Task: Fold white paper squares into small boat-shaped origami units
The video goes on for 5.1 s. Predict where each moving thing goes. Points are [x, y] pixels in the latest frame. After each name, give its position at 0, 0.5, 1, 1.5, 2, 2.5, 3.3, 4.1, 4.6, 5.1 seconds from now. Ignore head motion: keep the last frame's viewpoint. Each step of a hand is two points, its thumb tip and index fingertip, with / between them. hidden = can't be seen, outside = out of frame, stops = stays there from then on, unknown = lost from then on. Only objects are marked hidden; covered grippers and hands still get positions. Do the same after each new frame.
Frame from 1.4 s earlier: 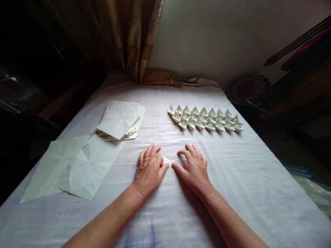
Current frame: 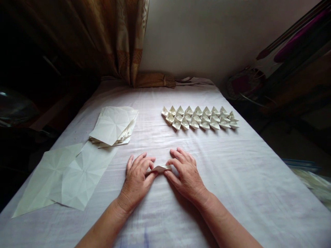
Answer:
small folded white paper origami piece: [159, 169] [157, 171] [159, 172] [159, 163] [158, 162] [158, 166] [157, 169] [160, 164] [161, 168] [161, 167]
left hand: [153, 171]/[153, 172] [153, 172]/[156, 168] [150, 172]/[157, 172] [148, 166]/[149, 161] [148, 165]/[151, 162] [154, 171]/[155, 169] [157, 170]/[160, 169] [158, 170]/[165, 167] [158, 174]/[166, 168] [158, 173]/[164, 168]
right hand: [168, 170]/[167, 166] [170, 169]/[169, 170] [167, 169]/[163, 171] [171, 164]/[168, 162] [174, 163]/[171, 164] [170, 166]/[168, 164] [166, 170]/[161, 169] [169, 163]/[166, 166] stops

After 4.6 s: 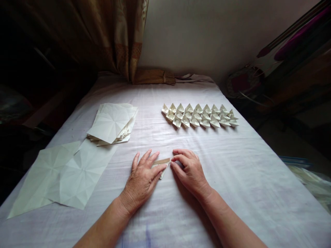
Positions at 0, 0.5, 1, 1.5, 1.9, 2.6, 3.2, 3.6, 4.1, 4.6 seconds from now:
small folded white paper origami piece: [161, 166] [162, 165] [158, 168] [159, 167] [159, 162] [161, 159] stops
left hand: [159, 172]/[167, 166] [158, 171]/[165, 166] [152, 168]/[148, 155] [149, 159]/[147, 160] [148, 159]/[145, 158] [153, 158]/[149, 157] [152, 156]/[152, 156] [155, 157]/[157, 155] [157, 164]/[159, 155] [158, 161]/[157, 155]
right hand: [173, 161]/[171, 162] [171, 160]/[172, 159] [168, 161]/[170, 156] [168, 162]/[170, 163] [169, 162]/[172, 165] [171, 160]/[173, 163] [170, 163]/[172, 166] [170, 163]/[171, 166] [170, 163]/[171, 164] [169, 163]/[163, 162]

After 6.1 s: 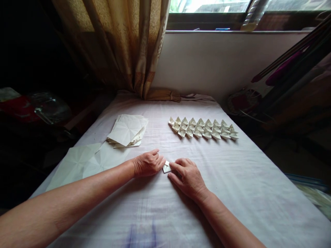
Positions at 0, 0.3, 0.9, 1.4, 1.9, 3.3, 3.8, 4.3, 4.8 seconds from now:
small folded white paper origami piece: [167, 167] [168, 164] [166, 159] [162, 144] [164, 142] [163, 150] stops
left hand: [163, 162]/[163, 165] [163, 161]/[162, 164] [158, 161]/[157, 164] [155, 146]/[153, 148] [156, 147]/[156, 148] [155, 149]/[156, 151] [154, 149]/[152, 147] [154, 150]/[155, 151] [154, 148]/[153, 150]
right hand: [171, 174]/[169, 167] [173, 168]/[169, 165] [173, 162]/[171, 166] [169, 144]/[169, 147] [171, 142]/[170, 146] [172, 149]/[170, 152] [171, 151]/[169, 152] stops

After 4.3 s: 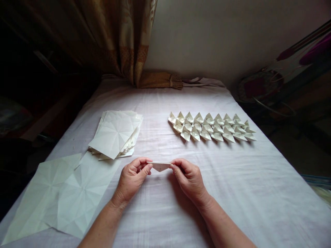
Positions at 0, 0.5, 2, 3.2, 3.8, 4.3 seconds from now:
left hand: [151, 166]/[151, 163] [151, 164]/[149, 164] [154, 168]/[154, 164] [154, 167]/[157, 163] [161, 170]/[161, 163] [164, 176]/[163, 169]
right hand: [173, 165]/[171, 168] [171, 166]/[170, 169] [174, 164]/[171, 165] [169, 171]/[162, 168] [168, 173]/[159, 169] [173, 164]/[169, 158]

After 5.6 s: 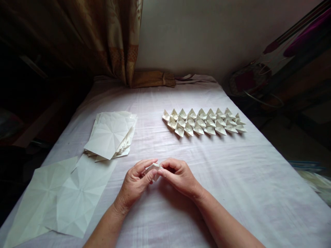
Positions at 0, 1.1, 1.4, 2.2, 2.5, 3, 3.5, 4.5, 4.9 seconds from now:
small folded white paper origami piece: [154, 169] [154, 172] [154, 172] [154, 171] [155, 171] [153, 170] [156, 171] [162, 171] [159, 169]
left hand: [157, 171]/[157, 161] [155, 168]/[155, 169] [154, 168]/[155, 170] [154, 167]/[156, 169] [152, 165]/[153, 168] [150, 162]/[150, 158] [154, 168]/[156, 161] [155, 176]/[162, 160] [153, 174]/[157, 158]
right hand: [157, 171]/[157, 176] [158, 170]/[158, 174] [159, 169]/[159, 175] [159, 169]/[159, 174] [159, 171]/[157, 170] [162, 169]/[157, 164] [162, 164]/[157, 165] [162, 170]/[156, 167] [163, 170]/[156, 170]

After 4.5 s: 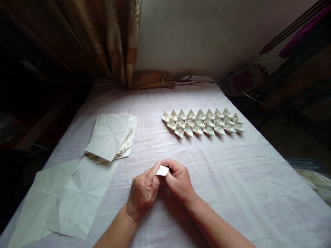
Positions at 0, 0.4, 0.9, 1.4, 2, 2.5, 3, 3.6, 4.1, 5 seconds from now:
small folded white paper origami piece: [162, 171] [160, 169] [161, 169] [162, 174] [163, 177] [160, 175] [156, 171] [158, 171] [155, 171] [155, 169]
left hand: [156, 176]/[162, 160] [154, 175]/[158, 158] [156, 176]/[156, 155] [162, 169]/[164, 171] [162, 171]/[163, 178] [157, 167]/[158, 170] [153, 164]/[156, 164] [158, 169]/[158, 169] [152, 164]/[156, 164] [150, 162]/[152, 164]
right hand: [163, 170]/[157, 167] [164, 170]/[157, 170] [166, 168]/[158, 165] [162, 170]/[158, 166] [158, 173]/[158, 165] [169, 173]/[165, 165] [166, 174]/[162, 170] [157, 184]/[150, 173] [156, 188]/[149, 166] [162, 175]/[162, 163]

